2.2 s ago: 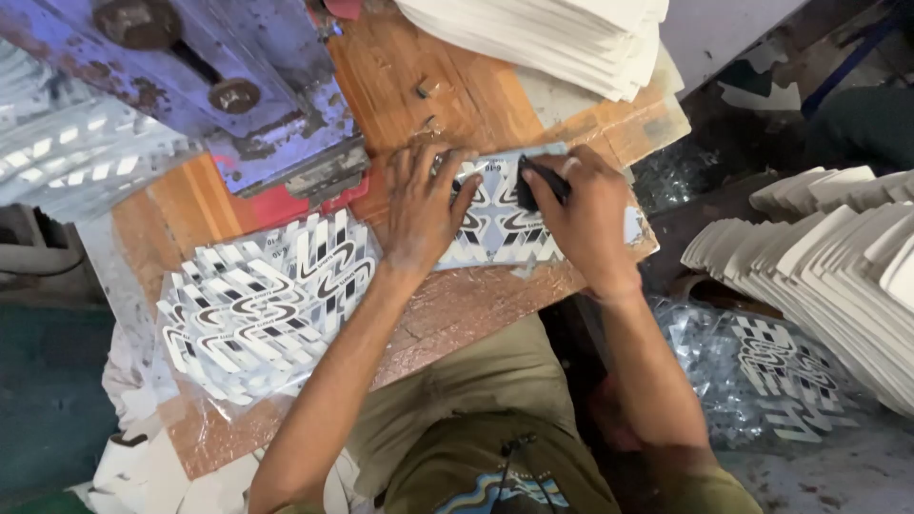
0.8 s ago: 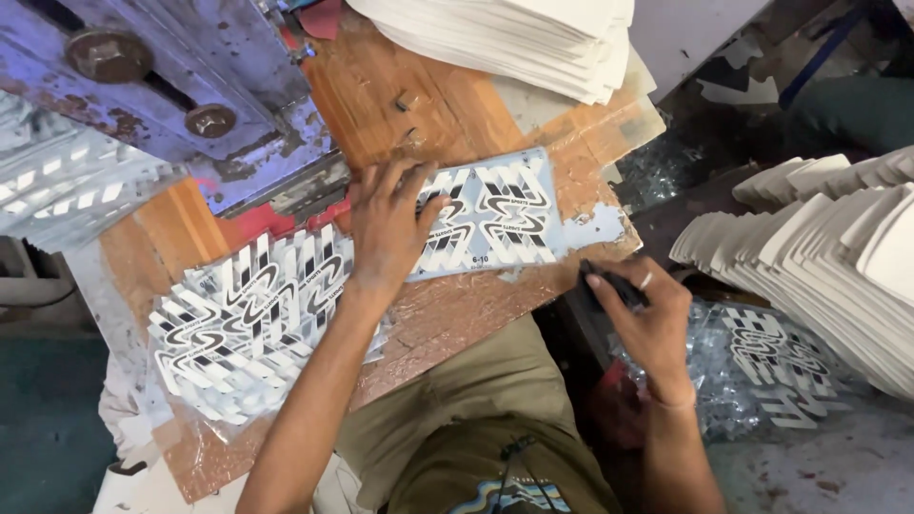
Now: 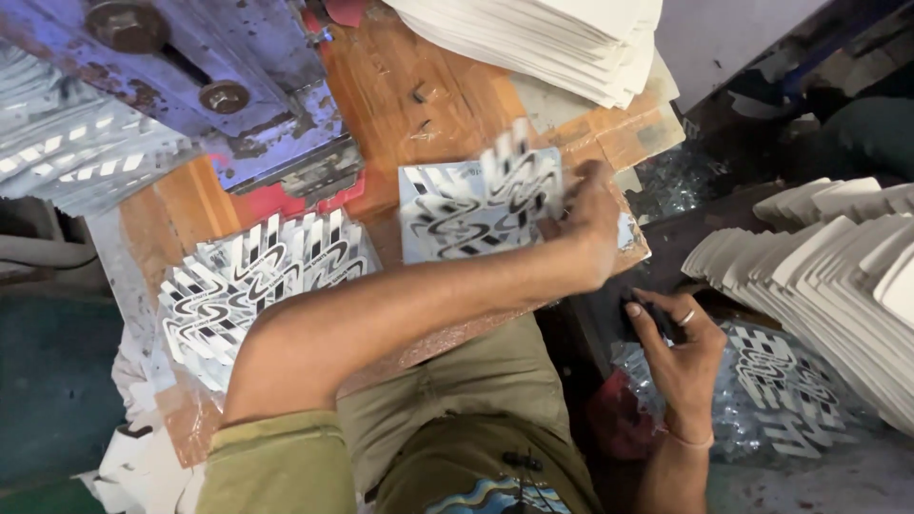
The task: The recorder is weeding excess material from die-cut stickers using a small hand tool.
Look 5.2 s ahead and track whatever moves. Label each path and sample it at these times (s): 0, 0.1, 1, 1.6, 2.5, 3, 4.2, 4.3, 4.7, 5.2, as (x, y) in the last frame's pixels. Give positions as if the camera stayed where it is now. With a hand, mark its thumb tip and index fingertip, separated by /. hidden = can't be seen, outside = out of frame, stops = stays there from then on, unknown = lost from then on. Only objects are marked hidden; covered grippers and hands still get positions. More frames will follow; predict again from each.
small black hand tool: (650, 316) (646, 310) (659, 309) (610, 277) (592, 271) (575, 232) (496, 265) (544, 269) (606, 277) (550, 289)
clear printed sticker sheet: (488, 200) (484, 206) (495, 211) (495, 209) (475, 210) (475, 210) (475, 210) (475, 210) (345, 271) (317, 269)
left hand: (551, 227)/(557, 187) (550, 263)/(565, 239) (473, 289)/(497, 169) (469, 209)/(444, 139) (446, 191)/(437, 134) (471, 172)/(465, 147) (448, 171)/(451, 156) (444, 175)/(450, 159) (308, 225)/(320, 217) (280, 231)/(292, 224)
right hand: (630, 305)/(642, 291) (628, 302)/(638, 289) (645, 300)/(654, 288) (599, 271)/(603, 256) (586, 266)/(593, 247) (574, 226)/(580, 205) (482, 261)/(478, 249) (525, 268)/(523, 249) (599, 276)/(589, 259) (558, 315)/(548, 267)

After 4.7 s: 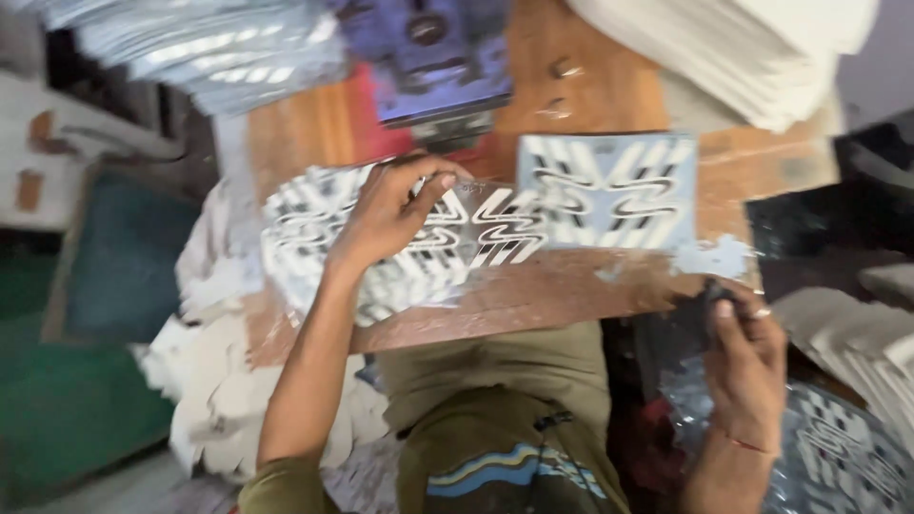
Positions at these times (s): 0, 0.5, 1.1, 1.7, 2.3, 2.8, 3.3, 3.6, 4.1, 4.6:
small black hand tool: (718, 303) (662, 300) (712, 336) (720, 272) (663, 268) (663, 248) (717, 333) (722, 319) (621, 265) (644, 297)
clear printed sticker sheet: (464, 228) (429, 220) (456, 280) (386, 224) (386, 224) (386, 224) hidden hidden hidden hidden
clear printed sticker sheet: (606, 191) (606, 191) (606, 191) (606, 191) (606, 191) (600, 197) (610, 201) (402, 231) (383, 219) (383, 219)
left hand: (448, 175)/(459, 170) (409, 174)/(418, 170) (438, 207)/(452, 199) (556, 220)/(546, 158) (590, 167)/(589, 133) (579, 155)/(580, 134) (567, 161)/(573, 154) (391, 203)/(389, 174) (589, 167)/(585, 131) (570, 175)/(572, 163)
right hand: (710, 300)/(704, 280) (665, 328)/(666, 277) (704, 339)/(709, 318) (723, 279)/(731, 253) (650, 282)/(645, 265) (646, 261)/(642, 240) (718, 341)/(724, 322) (717, 325)/(731, 304) (626, 267)/(621, 255) (639, 298)/(640, 275)

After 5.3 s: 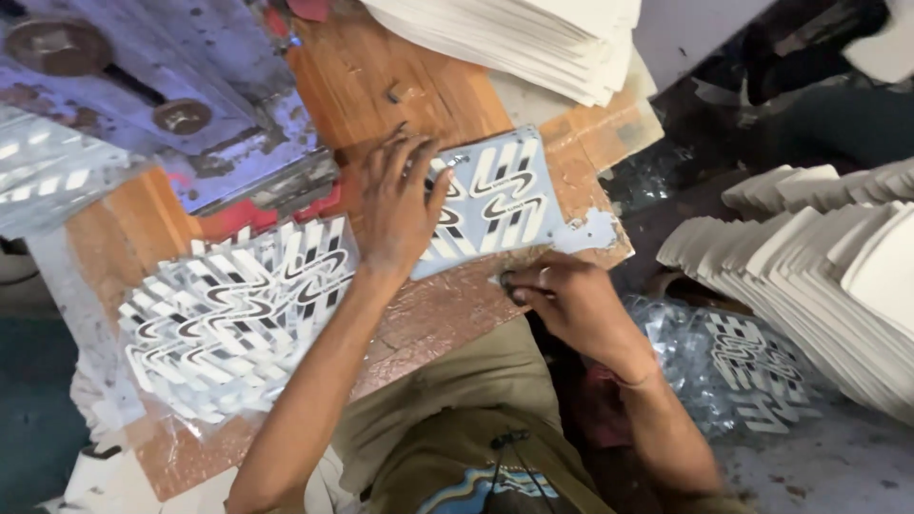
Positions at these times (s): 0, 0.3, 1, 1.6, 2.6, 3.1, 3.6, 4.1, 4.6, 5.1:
small black hand tool: (517, 286) (484, 182) (574, 228) (491, 203) (519, 189) (583, 278) (526, 238) (489, 251) (579, 244) (517, 151)
clear printed sticker sheet: hidden hidden hidden hidden (470, 208) (390, 255) (281, 284) (281, 284) hidden hidden
left hand: (452, 176)/(436, 139) (446, 181)/(440, 165) (436, 247)/(412, 186) (442, 179)/(438, 167) (458, 186)/(441, 161) (341, 257)/(345, 232) (460, 176)/(436, 136) (449, 178)/(430, 163) (430, 269)/(409, 216) (457, 184)/(449, 164)
right hand: (529, 272)/(528, 266) (475, 184)/(486, 190) (570, 229)/(575, 211) (485, 206)/(491, 204) (513, 191)/(528, 193) (581, 288)/(579, 264) (528, 251)/(530, 241) (487, 257)/(476, 243) (578, 249)/(583, 232) (506, 156)/(506, 136)

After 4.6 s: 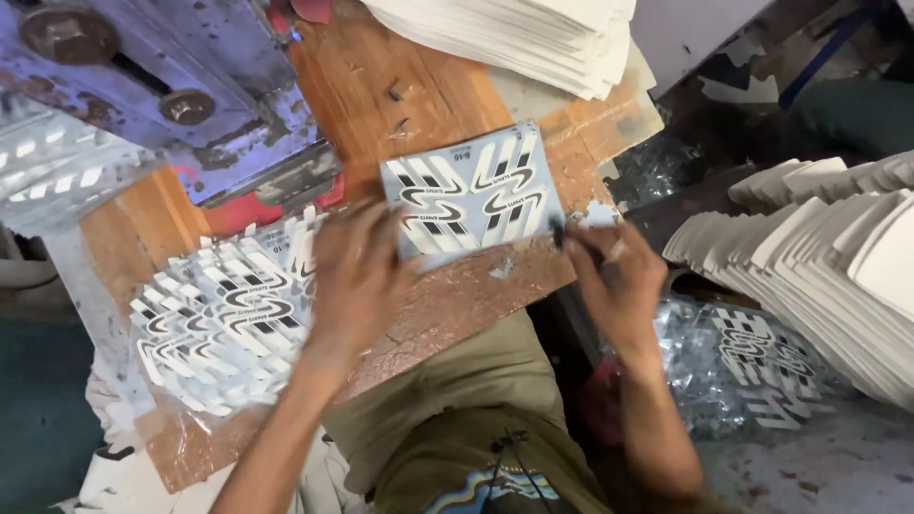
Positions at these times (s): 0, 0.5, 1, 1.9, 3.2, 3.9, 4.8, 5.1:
small black hand tool: (571, 237) (507, 144) (609, 273) (493, 269) (581, 294) (511, 166) (554, 191) (514, 226)
clear printed sticker sheet: (468, 196) (468, 196) (320, 281) (272, 295) hidden hidden hidden hidden
clear printed sticker sheet: hidden hidden hidden hidden (364, 276) (304, 278) hidden hidden
left hand: (422, 264)/(399, 211) (448, 178)/(440, 158) (284, 252)/(276, 232) (438, 176)/(440, 162) (322, 262)/(315, 247) (459, 184)/(445, 155) (441, 205)/(407, 152) (449, 186)/(430, 156)
right hand: (570, 242)/(575, 225) (496, 149)/(495, 129) (611, 283)/(609, 260) (486, 278)/(478, 259) (589, 301)/(588, 279) (499, 169)/(505, 155) (547, 200)/(550, 187) (511, 227)/(510, 226)

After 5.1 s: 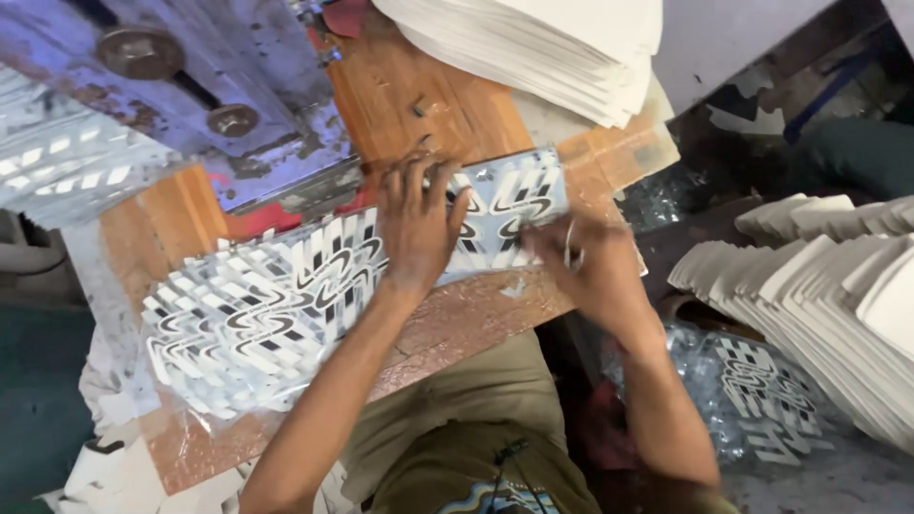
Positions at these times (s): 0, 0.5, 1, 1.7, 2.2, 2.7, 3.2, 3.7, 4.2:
small black hand tool: (534, 237) (549, 270) (578, 234) (514, 200) (593, 320) (530, 278) (498, 269) (633, 313) (562, 228)
clear printed sticker sheet: (488, 214) (488, 214) (303, 278) (303, 278) hidden hidden hidden hidden hidden
clear printed sticker sheet: hidden hidden (491, 207) (491, 207) (315, 287) (311, 270) (311, 270) hidden hidden
clear printed sticker sheet: hidden hidden hidden hidden (489, 206) (489, 206) (489, 206) (399, 266) (307, 269)
left hand: (469, 193)/(452, 162) (469, 192)/(452, 177) (463, 228)/(435, 173) (477, 183)/(472, 172) (257, 281)/(246, 268) (487, 184)/(462, 145) (472, 184)/(462, 158) (362, 246)/(359, 223) (480, 182)/(455, 142)
right hand: (531, 239)/(530, 238) (541, 278)/(538, 257) (569, 233)/(581, 213) (508, 209)/(511, 207) (608, 332)/(612, 279) (538, 270)/(546, 255) (498, 270)/(496, 251) (620, 317)/(627, 295) (554, 233)/(563, 223)

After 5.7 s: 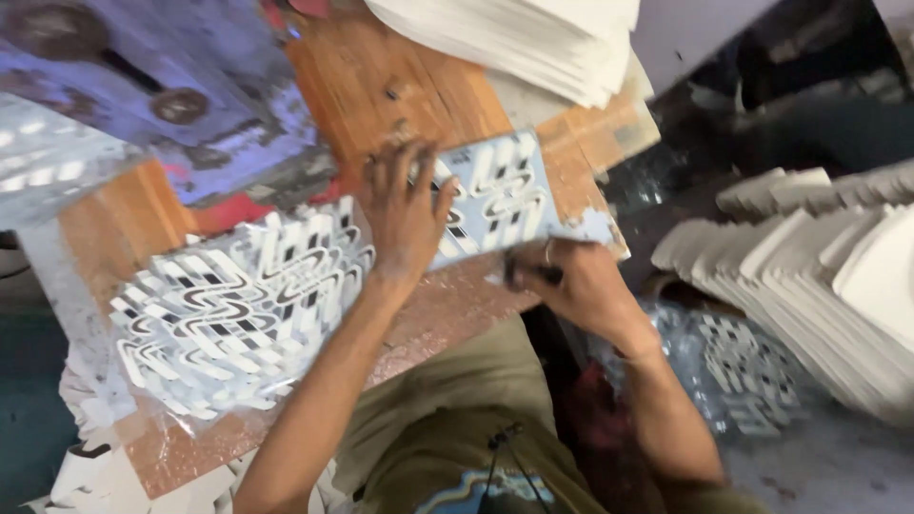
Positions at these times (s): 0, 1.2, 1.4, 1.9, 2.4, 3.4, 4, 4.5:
small black hand tool: (526, 271) (549, 198) (519, 275) (487, 267) (575, 216) (548, 280) (550, 287) (557, 289)
clear printed sticker sheet: hidden hidden hidden hidden (472, 198) (433, 211) (248, 307) (256, 304)
left hand: (457, 182)/(435, 143) (472, 182)/(445, 138) (460, 181)/(443, 148) (444, 182)/(438, 169) (399, 239)/(379, 191) (388, 187)/(386, 182) (186, 272)/(190, 267) (201, 273)/(202, 265)
right hand: (521, 280)/(519, 265) (540, 196)/(562, 200) (517, 284)/(515, 266) (482, 276)/(480, 256) (563, 216)/(579, 196) (542, 279)/(540, 260) (560, 287)/(563, 271) (568, 292)/(571, 275)

